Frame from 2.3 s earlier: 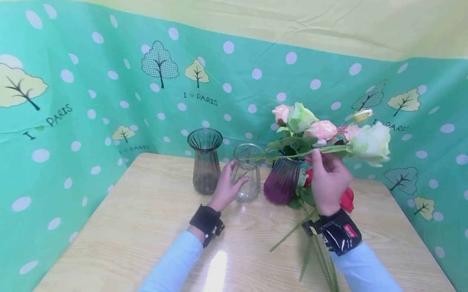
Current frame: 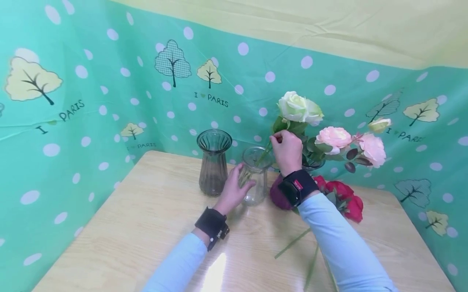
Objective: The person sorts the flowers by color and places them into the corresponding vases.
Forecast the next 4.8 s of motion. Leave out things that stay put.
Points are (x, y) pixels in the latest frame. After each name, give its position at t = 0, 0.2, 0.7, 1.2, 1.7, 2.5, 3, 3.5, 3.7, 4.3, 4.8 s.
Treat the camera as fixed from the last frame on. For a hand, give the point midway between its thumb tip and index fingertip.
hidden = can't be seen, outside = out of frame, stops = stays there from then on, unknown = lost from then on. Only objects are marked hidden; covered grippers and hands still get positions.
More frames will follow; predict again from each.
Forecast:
white-green rose: (311, 185) (311, 185) (311, 185) (311, 185) (311, 185) (311, 185) (311, 185) (311, 185) (311, 185) (313, 186) (342, 177)
right hand: (271, 136) (271, 137) (266, 142) (265, 148) (275, 170) (324, 211) (318, 214) (312, 212) (310, 212) (313, 214) (328, 205)

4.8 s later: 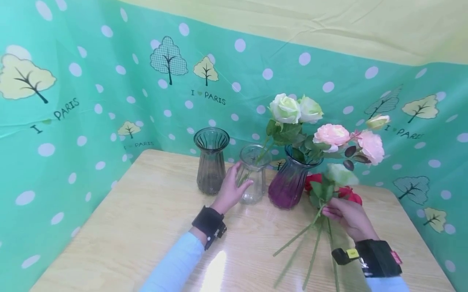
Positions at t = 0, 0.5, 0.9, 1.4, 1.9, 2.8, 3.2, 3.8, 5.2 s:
white-green rose: (340, 175) (411, 195) (435, 205) (431, 188) (397, 169) (303, 125) (285, 111) (272, 96) (274, 95)
right hand: (326, 203) (360, 192) (380, 190) (360, 173) (334, 160) (271, 147) (261, 135) (254, 133) (288, 177)

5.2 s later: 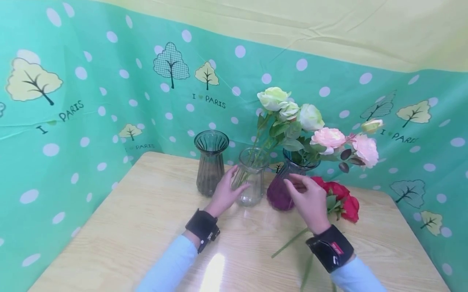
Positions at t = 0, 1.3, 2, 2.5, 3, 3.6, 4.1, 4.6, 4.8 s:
red rose: (318, 182) (318, 182) (316, 185) (350, 186) (395, 194) (400, 180) (368, 148) (337, 119) (322, 116)
left hand: (239, 175) (201, 166) stops
right hand: (286, 178) (328, 227) (324, 224) (321, 216) (324, 204) (310, 168) (288, 148) (270, 136) (261, 135)

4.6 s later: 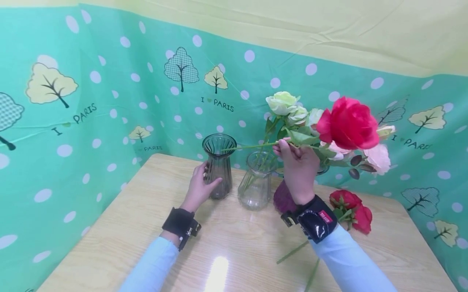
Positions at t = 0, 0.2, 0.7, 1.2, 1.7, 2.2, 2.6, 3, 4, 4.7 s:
red rose: (349, 124) (334, 121) (291, 113) (263, 136) (244, 140) (236, 145) (239, 145) stops
right hand: (279, 140) (270, 139) (247, 139) (229, 147) (224, 151) (228, 156) (237, 159) (261, 160) (328, 204) (333, 232)

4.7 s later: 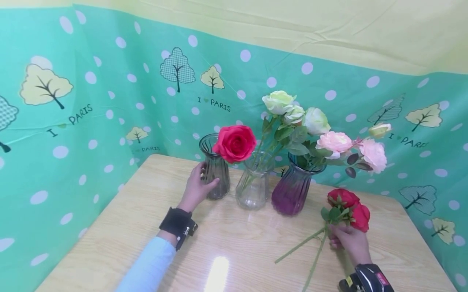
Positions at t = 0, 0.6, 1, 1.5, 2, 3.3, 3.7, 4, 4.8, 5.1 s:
red rose: (343, 198) (342, 198) (344, 197) (343, 197) (359, 196) hidden (358, 184) (330, 164) (273, 132) (261, 122)
right hand: (330, 231) (331, 231) (330, 228) (330, 222) (334, 215) unknown

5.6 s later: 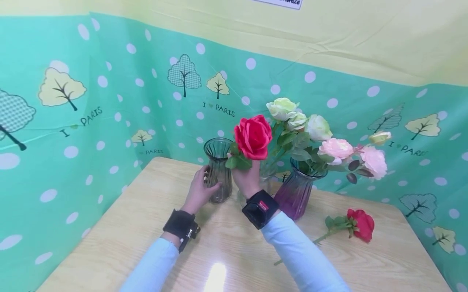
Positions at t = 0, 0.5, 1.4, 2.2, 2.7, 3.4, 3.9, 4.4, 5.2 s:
red rose: (361, 225) (361, 225) (361, 225) (361, 225) (361, 225) (358, 222) (359, 221) (377, 216) (378, 193)
right hand: (227, 150) (226, 154) (231, 154) (280, 177) (334, 211) (335, 229) (334, 228) (334, 217) (318, 175)

